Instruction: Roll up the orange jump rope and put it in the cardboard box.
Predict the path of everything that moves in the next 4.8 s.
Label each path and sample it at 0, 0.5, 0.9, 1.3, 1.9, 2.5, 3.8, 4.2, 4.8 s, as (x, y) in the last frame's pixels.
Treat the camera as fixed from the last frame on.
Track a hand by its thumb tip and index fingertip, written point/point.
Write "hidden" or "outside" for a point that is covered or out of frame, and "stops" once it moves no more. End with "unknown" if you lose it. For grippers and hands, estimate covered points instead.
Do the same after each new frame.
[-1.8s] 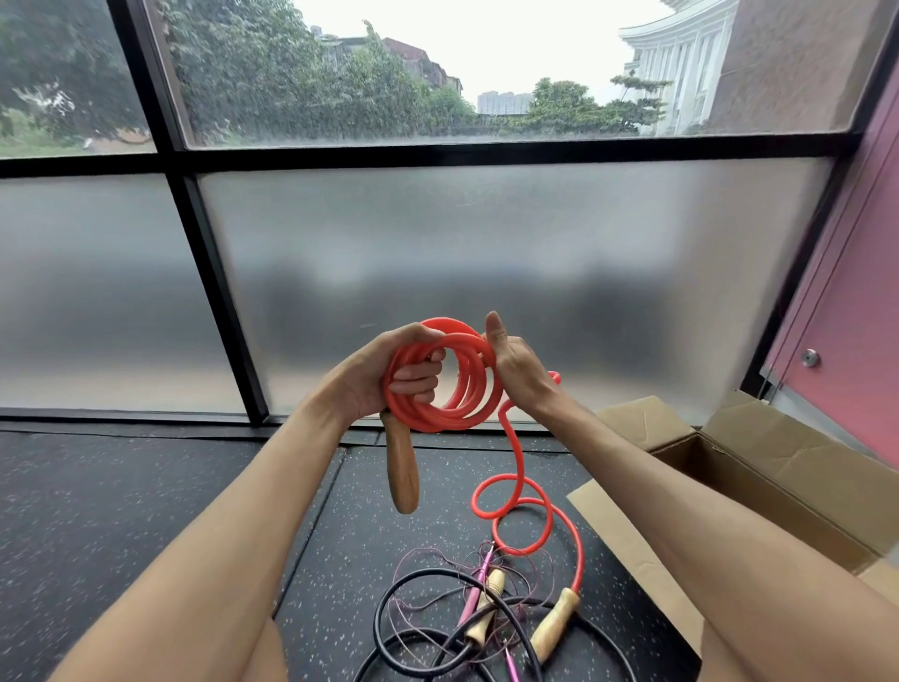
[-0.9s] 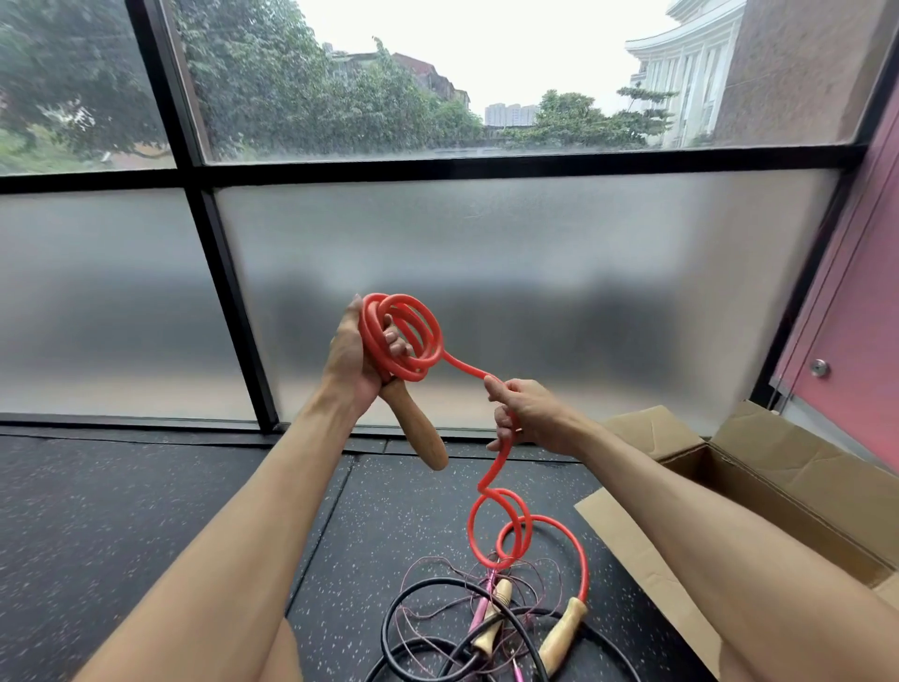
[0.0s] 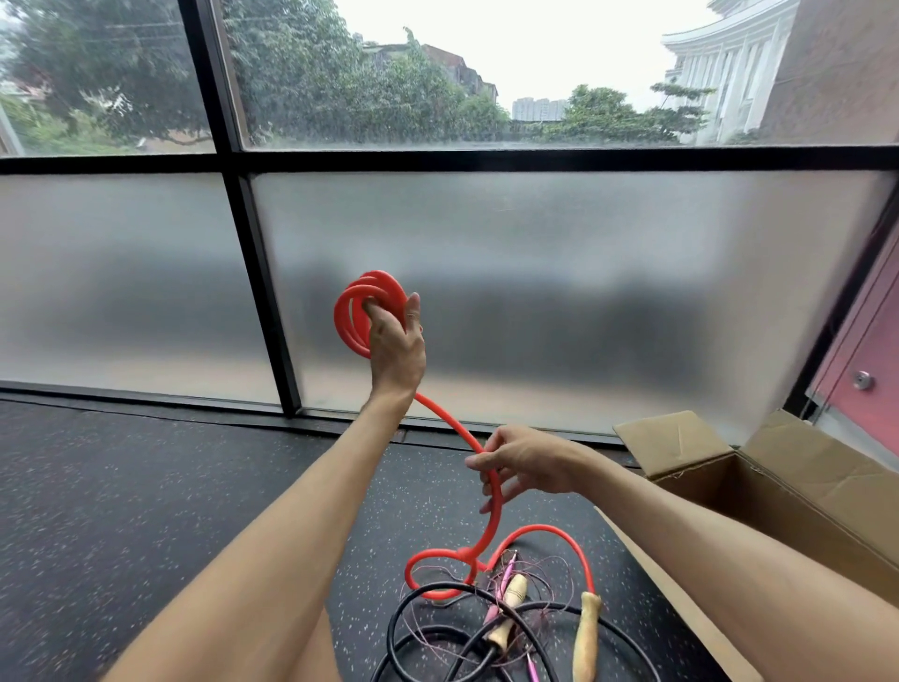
orange jump rope with wooden handles: (368, 321) (415, 317) (407, 342) (446, 401) (464, 402) (439, 387) (491, 412) (490, 411) (499, 376)
left hand: (413, 294)/(396, 299) (456, 332)/(435, 322) (446, 351)/(419, 333) (474, 380)/(462, 389) (496, 371)/(460, 394) (452, 332)/(437, 380) (530, 366)/(498, 419) (509, 417)/(498, 413) (495, 320)/(494, 353)
right hand: (466, 463)/(479, 475) (507, 391)/(520, 387) (482, 411)/(492, 421) (505, 384)/(507, 403) (504, 353)/(515, 388) (527, 351)/(529, 370) (551, 314)/(535, 351) (566, 315)/(546, 343) (523, 370)/(508, 386)

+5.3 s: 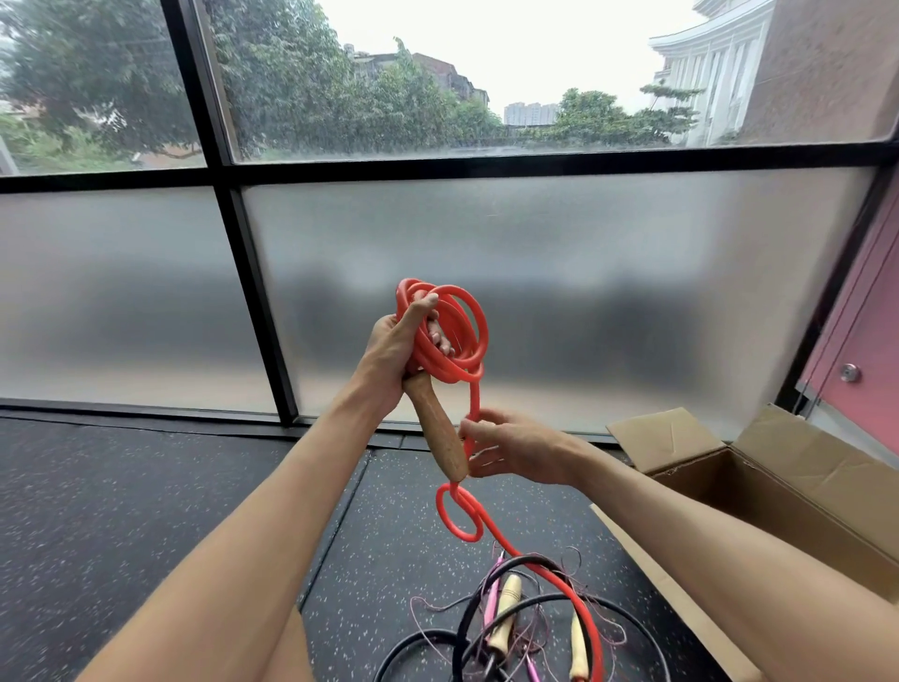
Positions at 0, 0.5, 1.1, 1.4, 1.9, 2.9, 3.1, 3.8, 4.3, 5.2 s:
orange jump rope with wooden handles: (447, 349) (412, 336) (368, 321) (404, 341) (438, 400) (454, 410) (462, 400) (471, 379) (447, 340) (352, 308)
left hand: (437, 299)/(438, 323) (410, 293)/(403, 303) (417, 325)/(371, 310) (455, 369)/(406, 335) (470, 371)/(439, 395) (468, 341)/(448, 411) (471, 333)/(474, 394) (454, 305)/(477, 355) (410, 267)/(449, 301) (376, 267)/(376, 290)
right hand: (458, 423)/(457, 439) (451, 472)/(455, 473) (440, 463)/(457, 465) (480, 422)/(486, 432) (484, 374)/(496, 377) (518, 345)/(527, 348) (519, 337)/(519, 348) (516, 333)/(494, 365) (501, 359)/(484, 412) (464, 473)/(478, 481)

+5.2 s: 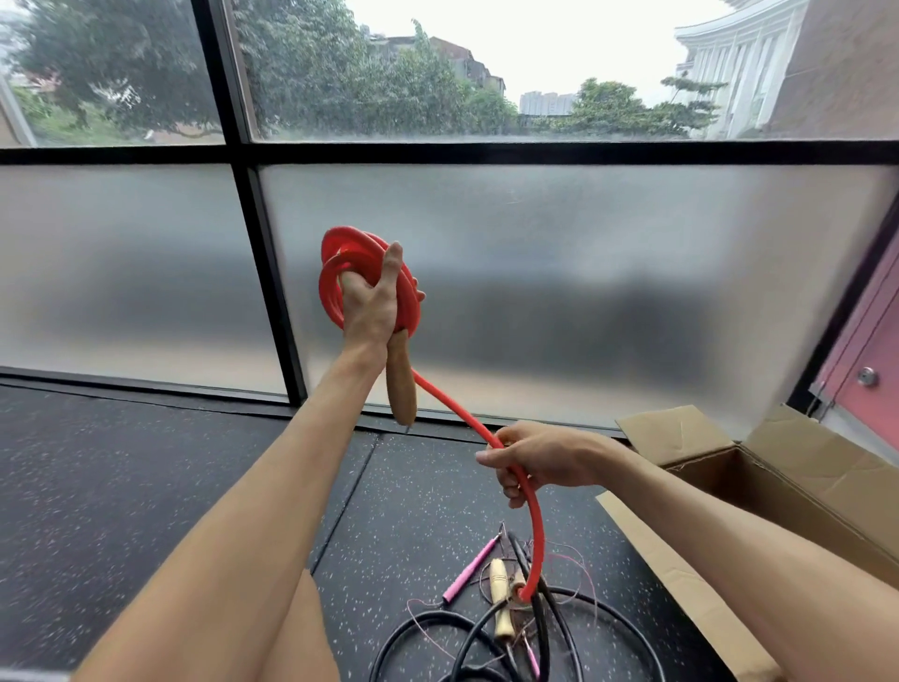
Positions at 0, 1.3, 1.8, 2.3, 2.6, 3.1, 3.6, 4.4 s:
orange jump rope with wooden handles: (372, 288) (454, 386) (483, 394) (489, 360) (493, 345) (474, 329) (500, 344) (633, 380)
left hand: (398, 248)/(395, 272) (500, 337)/(493, 378) (512, 335)/(514, 387) (487, 281)/(508, 326) (501, 276)/(511, 312) (512, 279)/(499, 307) (512, 290)/(516, 319) (602, 337)/(593, 354)
right hand: (477, 458)/(490, 466) (536, 333)/(541, 344) (553, 310)/(565, 347) (539, 328)/(513, 363) (525, 339)/(496, 381) (491, 353)/(484, 367) (500, 362)/(507, 357) (649, 376)/(645, 398)

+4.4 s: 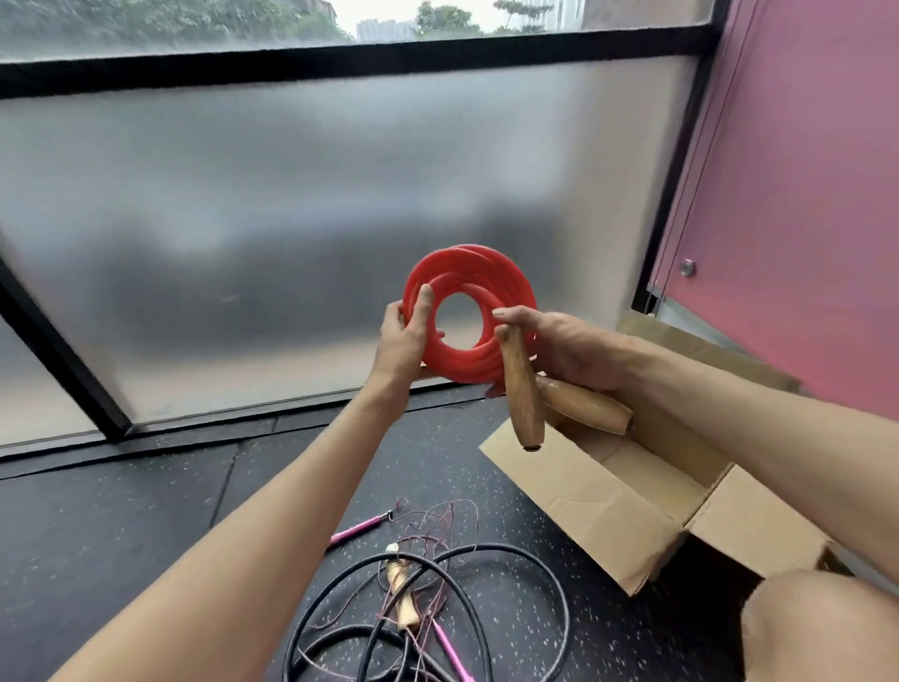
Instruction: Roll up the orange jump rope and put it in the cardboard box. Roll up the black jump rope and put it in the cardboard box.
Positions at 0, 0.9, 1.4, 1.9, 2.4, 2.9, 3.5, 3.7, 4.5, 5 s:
orange jump rope with wooden handles: (475, 326) (606, 416) (592, 451) (590, 437) stops
black jump rope with wooden handles: (414, 616) (414, 616) (414, 616) (414, 616) (414, 616) (414, 616) (414, 616) (393, 614) (332, 549) (380, 554)
thin pink jump rope: (414, 570) (414, 570) (414, 570) (414, 570) (414, 570) (414, 570) (394, 573) (388, 560) (344, 496) (344, 496)
left hand: (431, 283)/(431, 304) (586, 405)/(573, 403) (563, 435)/(559, 434) (535, 393)/(533, 402) (396, 547)/(391, 555) outside outside outside/(335, 655) (302, 405)/(314, 418) (313, 442)/(313, 464)
right hand: (487, 318)/(491, 343) (624, 408)/(621, 432) (616, 439)/(631, 451) (584, 413)/(594, 424) (431, 558)/(446, 567) outside outside (443, 660)/(457, 642) (328, 484)/(326, 487) (331, 432)/(335, 473)

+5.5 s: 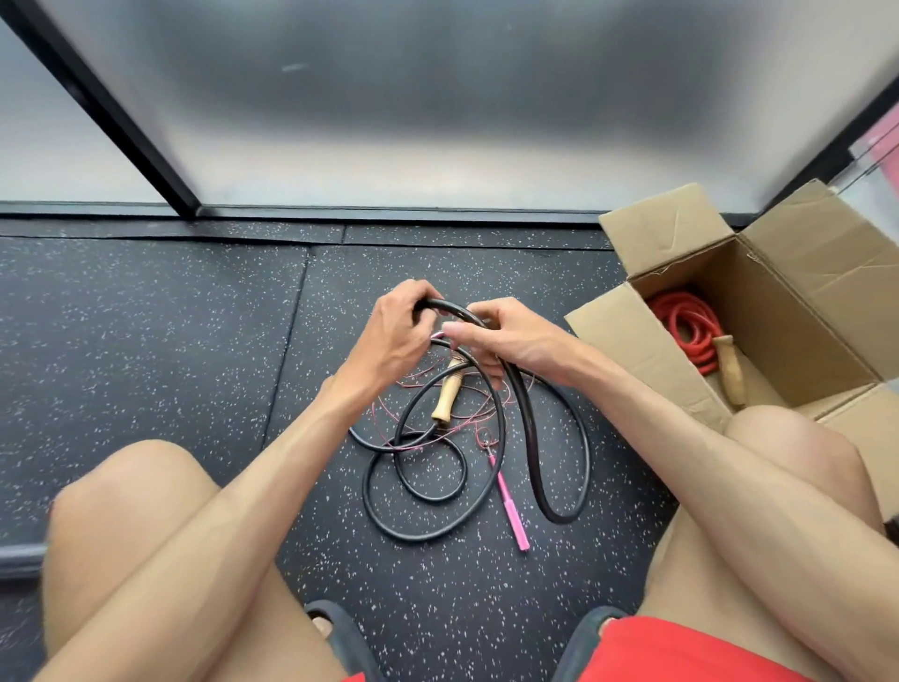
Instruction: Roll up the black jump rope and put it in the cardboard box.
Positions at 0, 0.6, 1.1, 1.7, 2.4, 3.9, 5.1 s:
black jump rope with wooden handles: (471, 408) (449, 355) (429, 349) (388, 331) (421, 353) (413, 295) (370, 283)
left hand: (419, 305)/(433, 308) (425, 272)/(433, 295) (375, 244)/(394, 256) (373, 252)/(370, 264) (421, 320)/(416, 357) (362, 235)/(402, 253) (395, 282)/(380, 287)
right hand: (448, 333)/(463, 351) (509, 269)/(510, 293) (460, 372)/(471, 358) (458, 335)/(465, 345) (477, 304)/(482, 309) (468, 301)/(465, 350) (449, 380)/(466, 372)

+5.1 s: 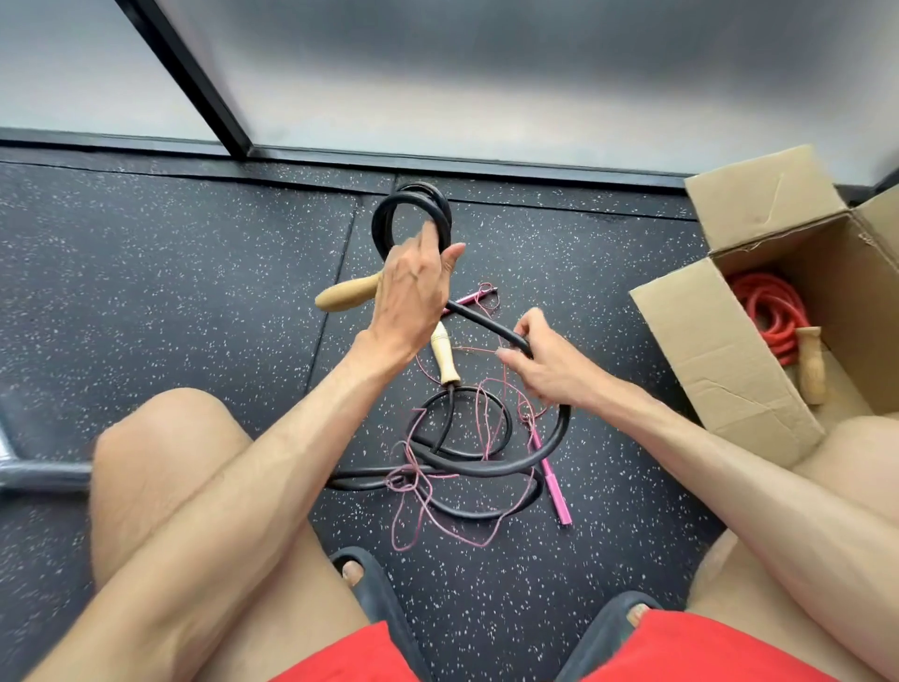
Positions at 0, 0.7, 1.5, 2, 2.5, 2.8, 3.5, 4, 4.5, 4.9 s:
black jump rope with wooden handles: (419, 239) (458, 336) (467, 314) (458, 261) (402, 231) (320, 196) (403, 298) (454, 327) (479, 316) (451, 265)
left hand: (455, 240)/(437, 244) (472, 302)/(443, 333) (478, 254)/(467, 325) (430, 196)/(447, 246) (381, 174)/(402, 195) (357, 177)/(349, 194) (440, 311)/(408, 316) (478, 289)/(467, 340) (475, 246)/(487, 309) (419, 203)/(457, 237)
right hand: (501, 350)/(521, 344) (537, 313)/(549, 301) (528, 280)/(516, 306) (525, 292)/(502, 344) (487, 356)/(490, 368) (493, 380)/(501, 378) (529, 342)/(547, 329) (578, 280)/(574, 302) (548, 287)/(540, 322) (512, 348)/(516, 355)

